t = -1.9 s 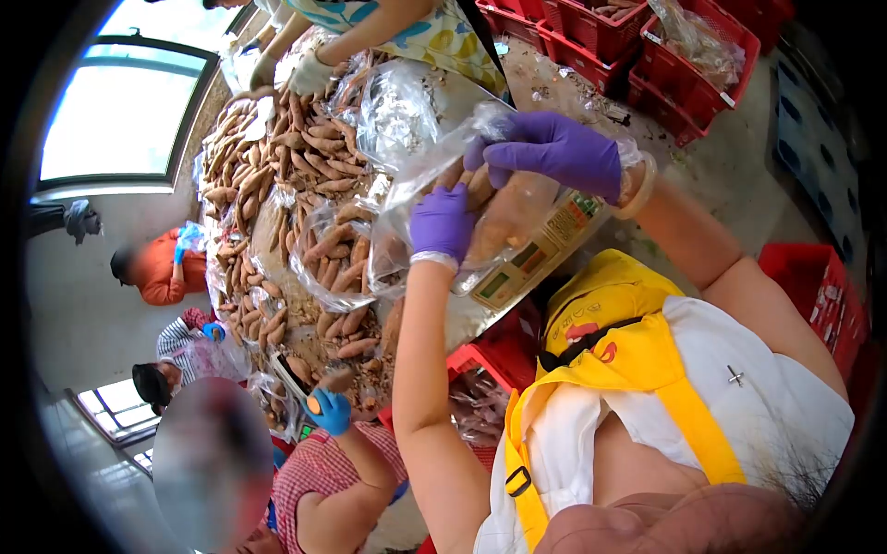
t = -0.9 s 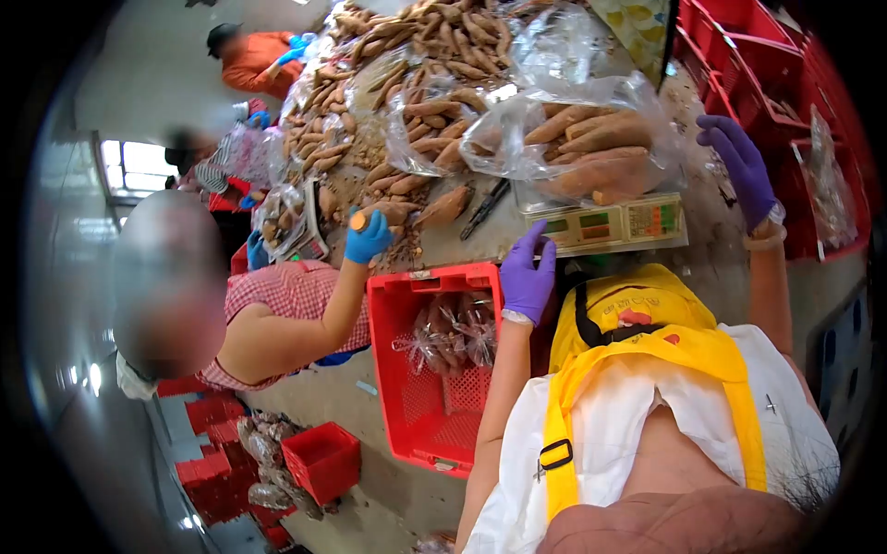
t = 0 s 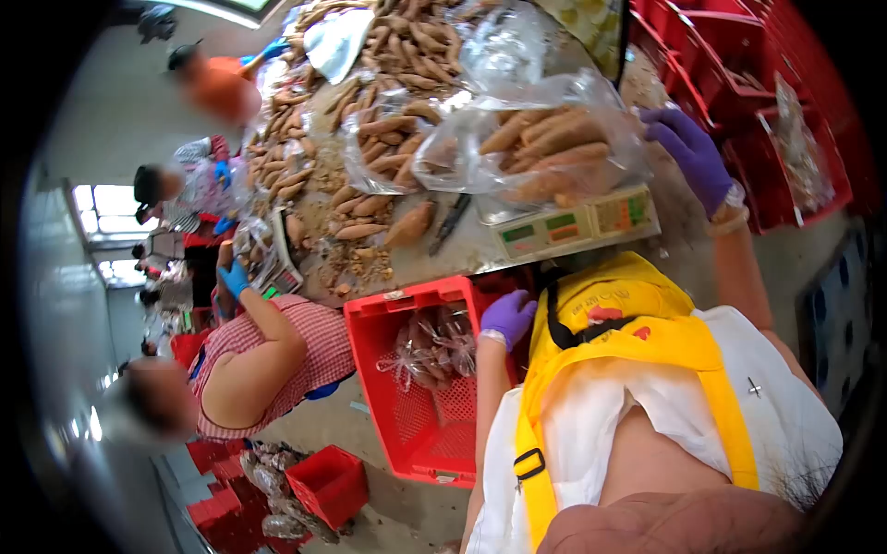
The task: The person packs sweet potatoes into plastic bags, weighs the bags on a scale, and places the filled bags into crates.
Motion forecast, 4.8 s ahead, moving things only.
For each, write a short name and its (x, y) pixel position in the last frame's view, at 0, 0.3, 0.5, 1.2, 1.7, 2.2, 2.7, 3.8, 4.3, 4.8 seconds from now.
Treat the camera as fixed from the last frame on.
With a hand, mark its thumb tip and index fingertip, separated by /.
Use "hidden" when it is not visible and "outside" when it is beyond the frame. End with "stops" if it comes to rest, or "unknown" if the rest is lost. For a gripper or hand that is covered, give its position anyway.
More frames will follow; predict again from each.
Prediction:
clear bag of thick sweet potatoes: (543, 150) (543, 150) (543, 150) (543, 150) (543, 150) (549, 131) (531, 121) (515, 118) (512, 113) (537, 88)
tapered sweet potato: hidden hidden hidden hidden hidden hidden hidden (420, 136) (417, 140) (391, 76)
left hand: (534, 304)/(526, 295) (528, 296)/(518, 293) (525, 290)/(516, 289) (456, 268)/(446, 260) (430, 194)/(405, 189) (409, 83)/(427, 79) (390, 109)/(413, 109) (411, 151)/(401, 140) (418, 136)/(419, 142) (394, 94)/(384, 60)
right hand: (658, 130)/(646, 121) (650, 127)/(637, 118) (647, 122)/(634, 114) (659, 125)/(647, 117) (648, 139)/(647, 99) (576, 29)/(559, 41) (591, 32)/(575, 42) (562, 32)/(550, 43) (552, 36)/(539, 46) (582, 23)/(562, 28)

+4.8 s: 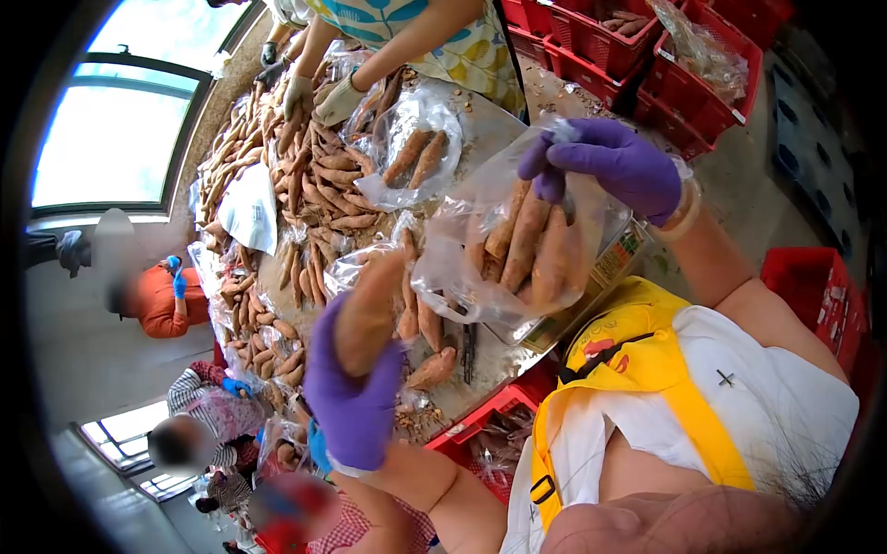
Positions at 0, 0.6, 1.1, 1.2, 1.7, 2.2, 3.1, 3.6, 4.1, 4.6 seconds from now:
clear bag of thick sweet potatoes: (524, 238) (571, 253) (548, 269) (548, 269) (549, 272) (544, 283) (528, 273) (506, 271) (514, 241) (523, 241)
tapered sweet potato: (369, 312) (522, 207) (514, 270) (514, 270) hidden hidden hidden hidden hidden hidden
left hand: (392, 339)/(350, 300) (509, 238)/(495, 204) (473, 427)/(450, 421) (487, 428)/(466, 422) (478, 272)/(455, 267) (489, 289)/(481, 250) (430, 264)/(435, 249) (443, 258)/(437, 226) (443, 268)/(440, 268) (510, 348)/(492, 341)
right hand: (557, 154)/(531, 165) (615, 209)/(587, 198) (672, 194)/(645, 177) (674, 192)/(651, 174) (582, 210)/(569, 192) (495, 263)/(482, 261) (568, 258)/(576, 248) (506, 257)/(479, 242) (564, 236)/(556, 241) (473, 220)/(471, 231)

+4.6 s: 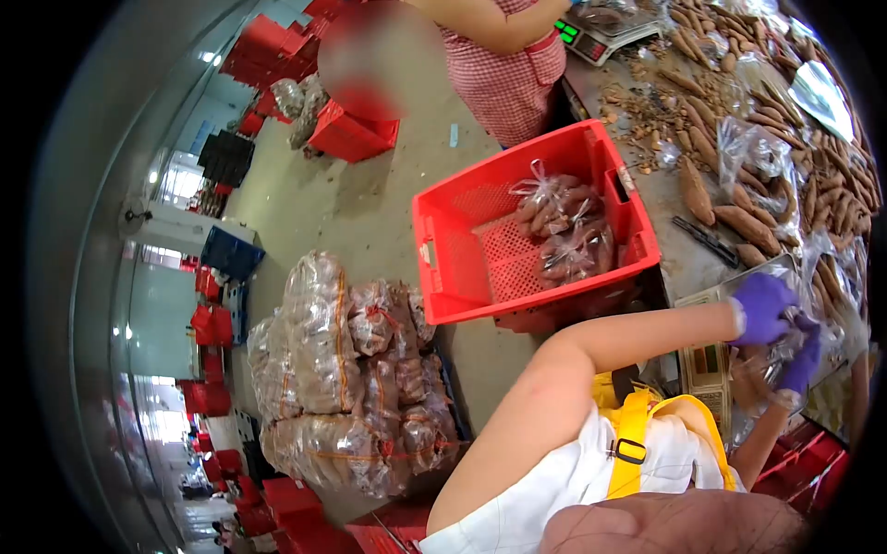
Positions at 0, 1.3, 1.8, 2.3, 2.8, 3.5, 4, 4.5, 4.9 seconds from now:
clear bag of thick sweet potatoes: (776, 353) (507, 262) (527, 274) (525, 261) (525, 261) hidden hidden hidden hidden
clear bag of slender sweet potatoes: (755, 166) (755, 166) (755, 166) (755, 166) (755, 166) (759, 177) (776, 143) (824, 241) (805, 348)
left hand: (782, 324)/(788, 310) (419, 318)/(426, 314) (439, 290)/(448, 286) (587, 284)/(596, 281) (699, 293)/(705, 291) (765, 142)/(770, 126) (766, 111)/(760, 71) (819, 152)/(818, 147) (828, 260)/(828, 257)
right hand: (813, 329)/(803, 319) (474, 245)/(483, 251) (489, 287)/(499, 292) (648, 284)/(641, 287) (812, 314)/(802, 309) (793, 207)/(793, 219) (827, 97)/(823, 95) unknown

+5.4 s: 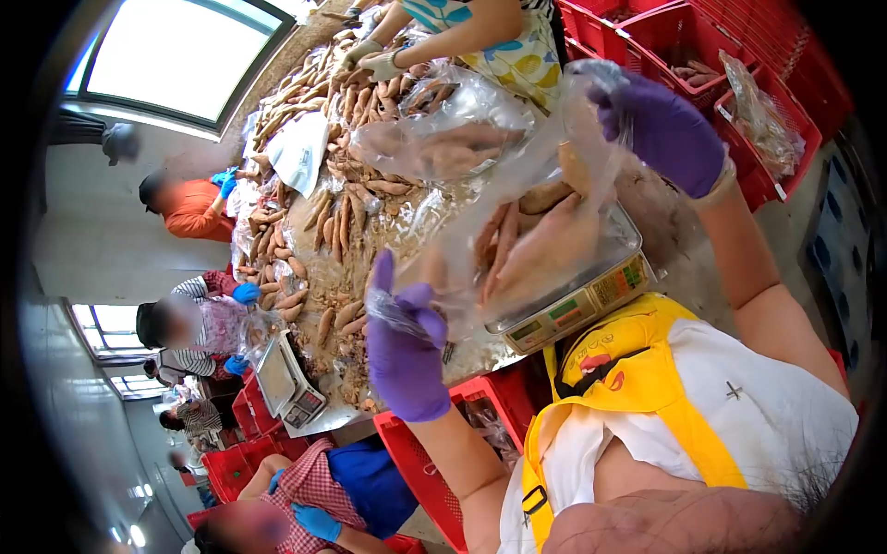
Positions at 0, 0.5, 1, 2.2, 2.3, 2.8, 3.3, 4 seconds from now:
clear bag of slender sweet potatoes: (527, 235) (500, 259) (518, 222) (538, 240) (530, 242) (538, 243) (532, 235) (536, 242)
left hand: (398, 311)/(385, 262) (399, 347)/(389, 310) (353, 227)/(367, 189) (517, 262)/(502, 238) (503, 247)/(487, 237) (503, 241)/(498, 224) (456, 252)/(432, 210) (437, 339)/(414, 322)
right hand: (619, 89)/(580, 79) (573, 158)/(560, 167) (620, 88)/(588, 97) (600, 165)/(569, 178) (587, 164)/(558, 177) (548, 156)/(523, 171) (507, 136)/(489, 148) (472, 162)/(463, 166)

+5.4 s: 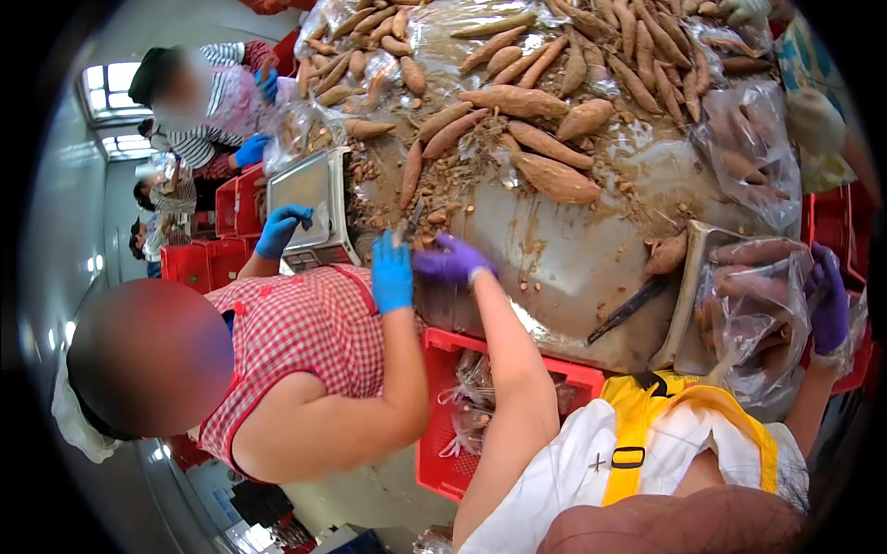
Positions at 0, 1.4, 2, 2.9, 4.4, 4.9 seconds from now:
black knife: (626, 310) (659, 230) (658, 231) hidden hidden hidden
left hand: (442, 233)/(415, 252) (627, 175)/(630, 146) (646, 226)/(648, 214) (636, 196)/(647, 159) (634, 18)/outside (597, 48)/(590, 40)
right hand: (827, 272)/(819, 247) (839, 314)/(837, 279) (856, 298)/(845, 282) (858, 301)/(848, 285) (863, 284)/(853, 273) (860, 280)/(849, 269)

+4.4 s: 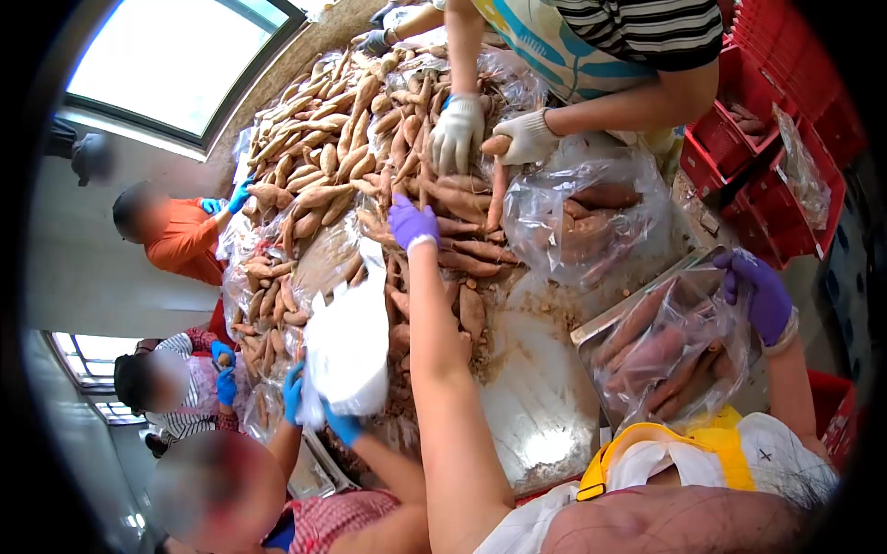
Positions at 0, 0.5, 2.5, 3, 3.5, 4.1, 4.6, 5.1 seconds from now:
long pointed sweet potato: hidden hidden (468, 470) (480, 503) (488, 500) (487, 495) (468, 526) (601, 487)
black knife: hidden hidden hidden (540, 445) (491, 475) (473, 433) (540, 384) (627, 522)
left hand: (425, 207)/(395, 198) (417, 261)/(409, 256) (428, 460)/(458, 442) (446, 490)/(470, 471) (457, 484)/(479, 467) (476, 481)/(474, 461) (460, 521)/(444, 498) (615, 553)/(548, 526)
right hand: (742, 260)/(724, 265) (734, 266)/(714, 271) (552, 439)/(553, 428) (548, 452)/(539, 446) (519, 479)/(478, 460) (490, 428)/(483, 426) (531, 406)/(524, 397) (632, 518)/(596, 489)

